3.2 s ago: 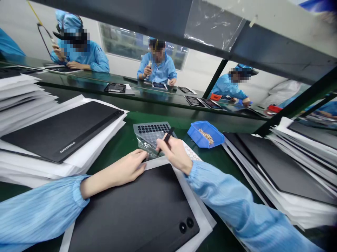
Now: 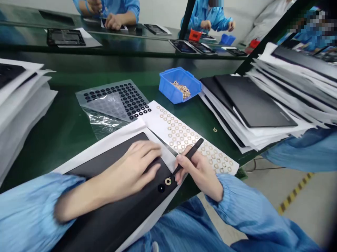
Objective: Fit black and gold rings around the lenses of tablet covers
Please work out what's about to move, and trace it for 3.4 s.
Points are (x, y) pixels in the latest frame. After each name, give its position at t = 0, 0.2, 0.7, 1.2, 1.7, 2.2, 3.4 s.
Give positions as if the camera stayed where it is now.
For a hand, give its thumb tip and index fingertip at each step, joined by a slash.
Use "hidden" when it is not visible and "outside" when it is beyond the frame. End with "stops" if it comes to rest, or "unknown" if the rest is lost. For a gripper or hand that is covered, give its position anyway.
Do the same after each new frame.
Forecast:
black tweezers: (188, 156) (189, 156) (189, 157) (190, 157) (193, 160) (198, 167) (201, 147)
small gold ring: (168, 181) (169, 180) (169, 180) (169, 180) (169, 180) (169, 181) (177, 170)
left hand: (156, 165)/(163, 157) (150, 201)/(163, 189) (153, 203)/(167, 192) (156, 199)/(167, 190) (162, 199)/(169, 183) (159, 195)/(169, 182) (154, 194)/(156, 188)
right hand: (178, 155)/(182, 162) (177, 155)/(182, 162) (177, 155)/(182, 163) (176, 157)/(182, 164) (180, 161)/(183, 168) (182, 171)/(184, 171) (188, 147)/(191, 153)

